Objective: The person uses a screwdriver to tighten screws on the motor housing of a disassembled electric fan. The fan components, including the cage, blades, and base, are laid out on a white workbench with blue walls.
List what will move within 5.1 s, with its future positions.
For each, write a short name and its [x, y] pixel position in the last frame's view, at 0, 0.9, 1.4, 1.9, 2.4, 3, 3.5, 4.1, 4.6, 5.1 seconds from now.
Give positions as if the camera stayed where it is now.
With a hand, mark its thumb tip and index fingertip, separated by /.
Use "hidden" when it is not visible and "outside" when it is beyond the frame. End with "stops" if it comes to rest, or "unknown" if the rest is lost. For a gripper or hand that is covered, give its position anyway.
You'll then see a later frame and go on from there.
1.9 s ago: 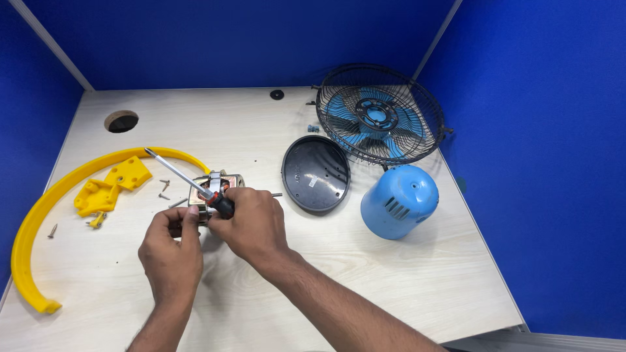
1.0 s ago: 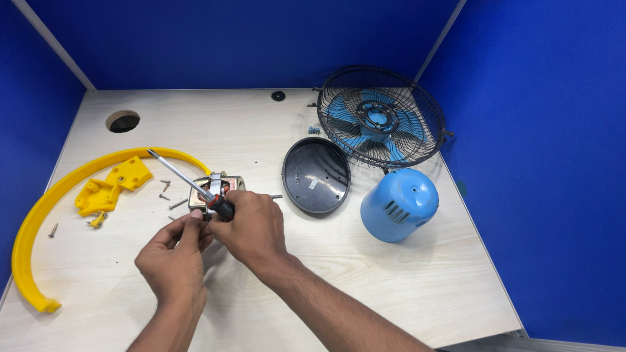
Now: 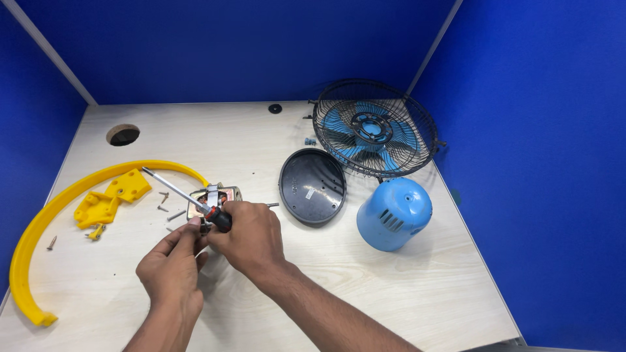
left hand: [195, 222]/[195, 227] [197, 228]/[193, 229] [197, 229]/[198, 230] [198, 228]/[195, 227] [199, 226]/[198, 232] [196, 228]/[197, 226] [196, 225]/[188, 231] [193, 230]/[180, 236] [188, 236]/[183, 233] [189, 226]/[181, 231]

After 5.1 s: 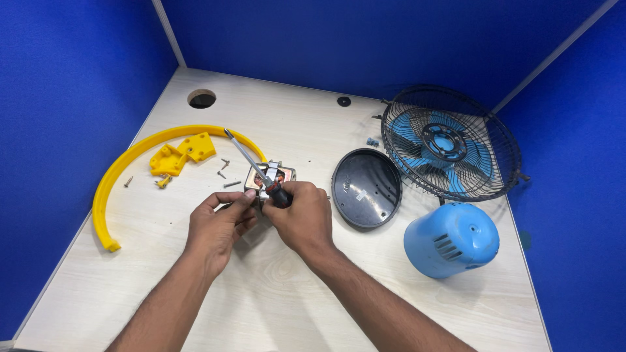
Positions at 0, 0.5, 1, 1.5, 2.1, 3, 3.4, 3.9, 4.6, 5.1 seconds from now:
left hand: [251, 195]/[243, 198] [255, 197]/[249, 186] [255, 196]/[250, 199] [258, 195]/[255, 202] [258, 192]/[256, 202] [256, 200]/[253, 203] [254, 199]/[251, 195] [253, 197]/[255, 200] [258, 198]/[257, 199] [253, 205]/[254, 195]

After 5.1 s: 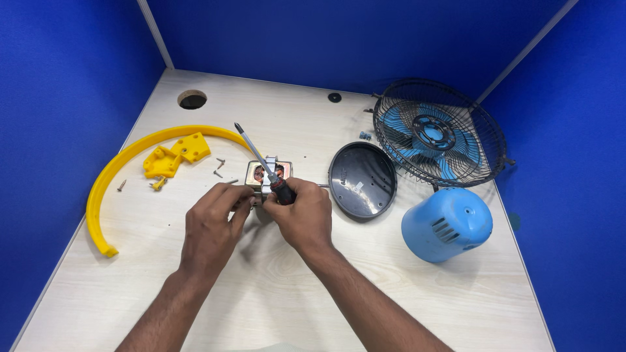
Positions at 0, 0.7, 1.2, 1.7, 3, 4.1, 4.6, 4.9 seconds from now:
screwdriver with black and red handle: [269, 173] [270, 177] [272, 175] [271, 175] [279, 167] stops
left hand: [250, 200]/[251, 190] [251, 212]/[244, 188] [247, 233]/[252, 195] [244, 233]/[250, 193] [251, 183]/[250, 190] [252, 184]/[250, 193] [245, 186]/[249, 192] [253, 187]/[253, 194]

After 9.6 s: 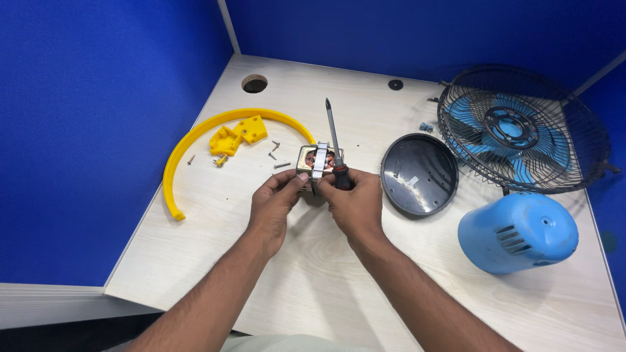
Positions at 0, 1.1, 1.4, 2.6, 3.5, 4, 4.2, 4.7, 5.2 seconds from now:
screwdriver with black and red handle: [338, 159] [339, 158] [336, 159] [333, 155] [335, 181] [355, 164] [358, 167] [356, 182] [357, 189]
metal fan motor with shaft: [320, 166] [320, 162] [319, 162] [316, 157] [303, 152] [329, 158] [332, 161] [334, 170] [333, 173]
left hand: [304, 178]/[300, 172] [305, 178]/[299, 171] [305, 169]/[300, 171] [303, 172]/[298, 175] [281, 177]/[277, 180] [312, 176]/[303, 182] [318, 177]/[307, 184] [320, 184]/[305, 183] [318, 187]/[303, 185]
right hand: [320, 180]/[323, 186] [319, 178]/[322, 184] [318, 178]/[321, 184] [321, 174]/[323, 179] [369, 208]/[336, 159] [363, 192]/[345, 165] [365, 195]/[347, 174] [362, 210]/[344, 181] [362, 216]/[345, 183]

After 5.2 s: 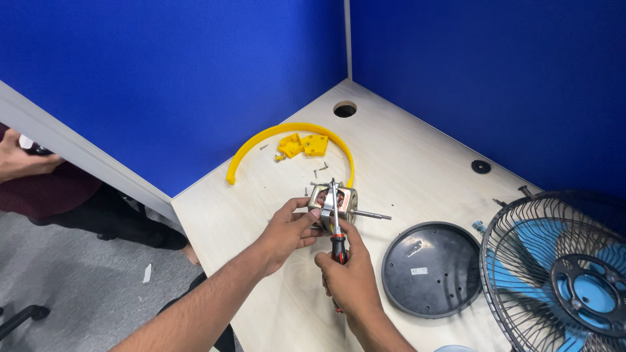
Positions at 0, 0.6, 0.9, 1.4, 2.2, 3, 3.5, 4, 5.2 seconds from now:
screwdriver with black and red handle: [336, 232] [342, 228] [342, 232] [346, 230] [345, 226] [343, 224] [343, 226] [346, 227] [326, 210]
metal fan motor with shaft: [333, 206] [338, 207] [340, 206] [343, 207] [346, 205] [349, 203] [350, 206] [352, 205] [327, 187]
left hand: [314, 211]/[312, 203] [316, 207]/[317, 203] [320, 213]/[319, 204] [322, 211]/[324, 206] [321, 207]/[323, 201] [322, 199]/[328, 192] [324, 196]/[326, 192] [321, 198]/[327, 193] [314, 192]/[315, 182]
right hand: [318, 256]/[335, 222] [323, 253]/[338, 219] [320, 258]/[340, 221] [328, 258]/[341, 220] [327, 253]/[340, 221] [325, 248]/[343, 216] [325, 251]/[342, 218] [328, 251]/[347, 217] [301, 225]/[327, 203]

